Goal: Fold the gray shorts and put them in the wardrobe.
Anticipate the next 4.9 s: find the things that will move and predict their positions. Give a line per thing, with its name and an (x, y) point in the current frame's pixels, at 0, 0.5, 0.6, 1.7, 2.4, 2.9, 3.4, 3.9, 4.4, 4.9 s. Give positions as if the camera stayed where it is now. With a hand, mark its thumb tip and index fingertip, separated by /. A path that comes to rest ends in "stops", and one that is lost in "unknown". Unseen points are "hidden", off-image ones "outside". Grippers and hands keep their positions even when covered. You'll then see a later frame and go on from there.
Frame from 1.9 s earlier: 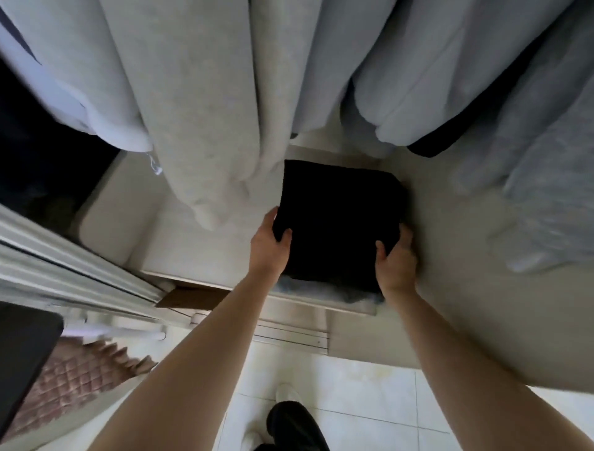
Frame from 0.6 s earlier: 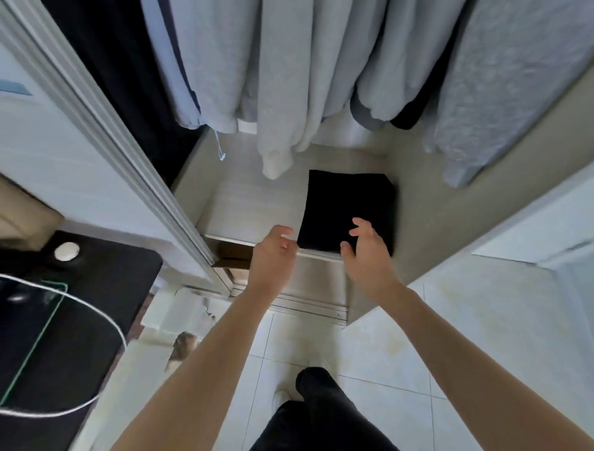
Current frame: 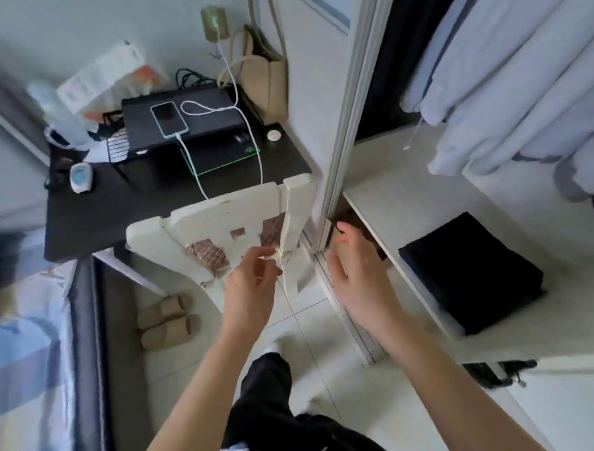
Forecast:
left hand: (268, 262)/(276, 253) outside outside outside outside unknown
right hand: (328, 250)/(335, 221) outside/(120, 438) outside outside outside outside unknown

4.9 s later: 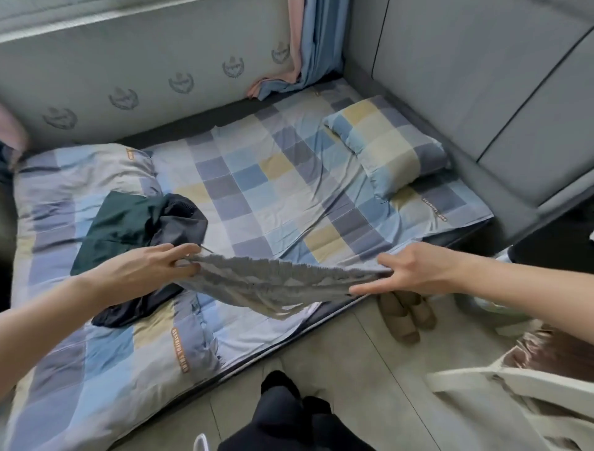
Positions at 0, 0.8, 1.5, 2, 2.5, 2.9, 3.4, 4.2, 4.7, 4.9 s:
light gray drawstring shorts: (283, 284) (273, 220) (284, 199) (316, 214) (305, 229) (302, 266) (282, 239) stops
left hand: (145, 279)/(193, 267) (179, 214)/(183, 210) (206, 201)/(199, 199) (252, 244)/(239, 230) (242, 210)/(234, 217) (243, 251)/(240, 253) (220, 210)/(215, 204) (296, 276)/(296, 275) (263, 246)/(267, 243) (257, 214)/(260, 217)
right hand: (398, 261)/(355, 277) (359, 170)/(349, 172) (356, 136)/(356, 140) (360, 145)/(369, 158) (337, 165)/(339, 164) (321, 207)/(320, 208) (298, 169)/(297, 166) (290, 252)/(272, 252) (296, 256)/(287, 251) (296, 257)/(286, 251)

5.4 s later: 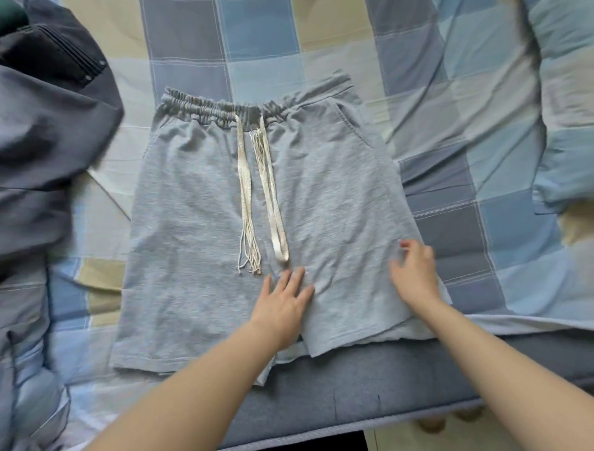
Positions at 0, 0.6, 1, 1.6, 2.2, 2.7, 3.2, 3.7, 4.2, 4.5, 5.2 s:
light gray drawstring shorts: (269, 228) (267, 232) (276, 230) (289, 232) (268, 235) (211, 256) (201, 247) (209, 241) (180, 225) (188, 219) (206, 232)
left hand: (296, 310)/(310, 277) (344, 339)/(331, 300) (356, 326)/(354, 330) (432, 254)/(424, 274) (393, 310)/(393, 315) (170, 333)/(144, 350) (132, 329)/(109, 339) (138, 311)/(126, 307) (121, 315)/(121, 313) (119, 303)/(124, 307) (147, 339)/(157, 338)
right hand: (395, 261)/(403, 247) (409, 273)/(423, 272) (441, 272)/(448, 275) (425, 301)/(444, 306) (348, 143)/(369, 147) (224, 86)/(221, 90) (142, 82)/(155, 88) (164, 110)/(173, 103) (151, 126)/(163, 98) (238, 247)/(249, 248) (278, 312)/(277, 306)

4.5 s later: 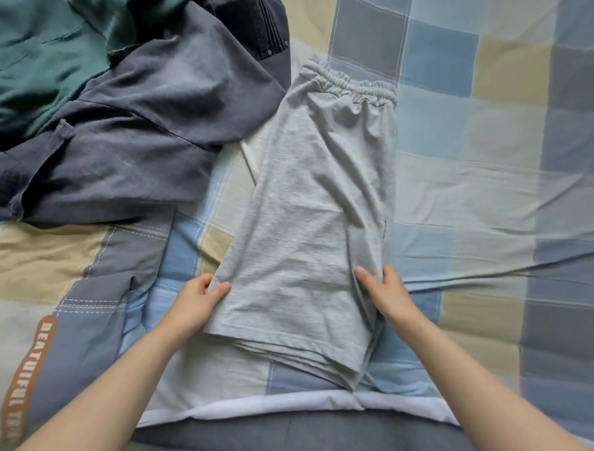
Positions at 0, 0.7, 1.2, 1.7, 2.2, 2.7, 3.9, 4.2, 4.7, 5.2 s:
light gray drawstring shorts: (317, 223) (341, 245) (345, 277) (346, 270) (343, 270) (333, 267) (337, 262) (336, 263) (355, 236) (347, 272)
left hand: (229, 283)/(229, 287) (250, 330)/(256, 332) (295, 380)/(323, 328) (407, 391)/(406, 384) (428, 374)/(398, 353) (369, 383)/(367, 388) (257, 319)/(297, 320) (278, 325)/(311, 321) (301, 276)/(299, 274) (291, 356)/(283, 354)
right hand: (359, 269)/(363, 272) (391, 353)/(385, 344) (439, 380)/(436, 387) (424, 319)/(437, 324) (406, 340)/(421, 343) (371, 344)/(360, 332) (385, 352)/(355, 345) (382, 359)/(352, 347) (407, 278)/(401, 286) (410, 320)/(412, 326)

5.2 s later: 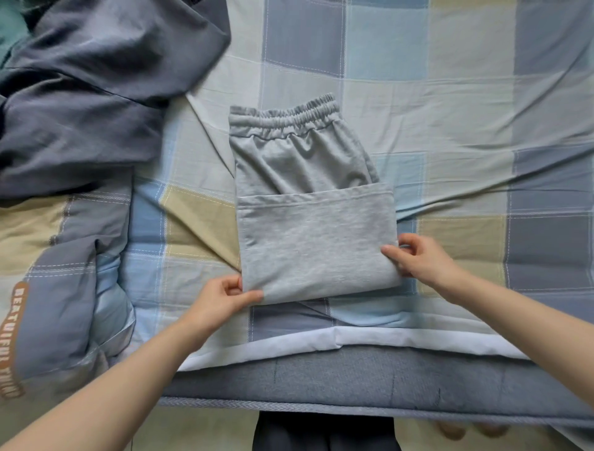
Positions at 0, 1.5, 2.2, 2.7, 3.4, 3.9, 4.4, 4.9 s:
light gray drawstring shorts: (311, 209) (302, 226) (298, 228) (298, 229) outside hidden hidden hidden
left hand: (264, 297)/(257, 297) (244, 239)/(238, 241) (278, 236)/(263, 201) (255, 238)/(233, 217) unknown
right hand: (381, 248)/(384, 254) (356, 218)/(368, 225) (324, 229)/(327, 194) (336, 221)/(353, 190) unknown

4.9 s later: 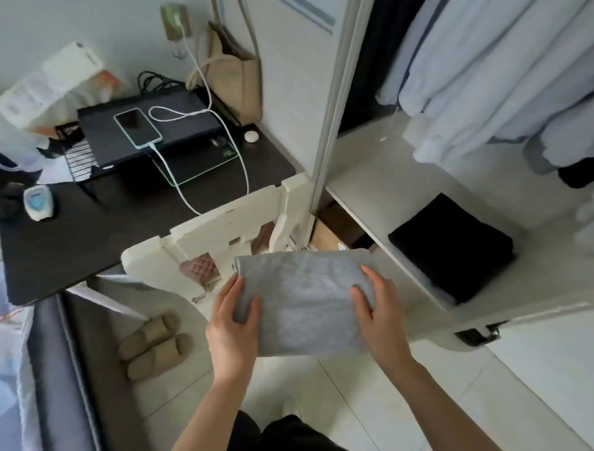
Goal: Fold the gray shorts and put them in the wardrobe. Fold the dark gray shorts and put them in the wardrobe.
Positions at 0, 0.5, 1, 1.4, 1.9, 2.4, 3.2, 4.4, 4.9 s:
light gray drawstring shorts: (304, 302) (398, 254) (464, 232) (454, 241) (450, 245) (451, 246) (451, 246) hidden hidden
left hand: (258, 297)/(242, 275) (364, 225)/(366, 210) (426, 213)/(434, 201) (416, 213)/(419, 214) (412, 231)/(439, 223) (393, 235)/(410, 218) (246, 335)/(249, 324) unknown
right hand: (355, 290)/(362, 267) (445, 257)/(457, 250) (505, 245)/(520, 246) (484, 258)/(504, 253) (471, 265)/(501, 255) (467, 263)/(492, 252) (305, 305)/(303, 282) outside outside

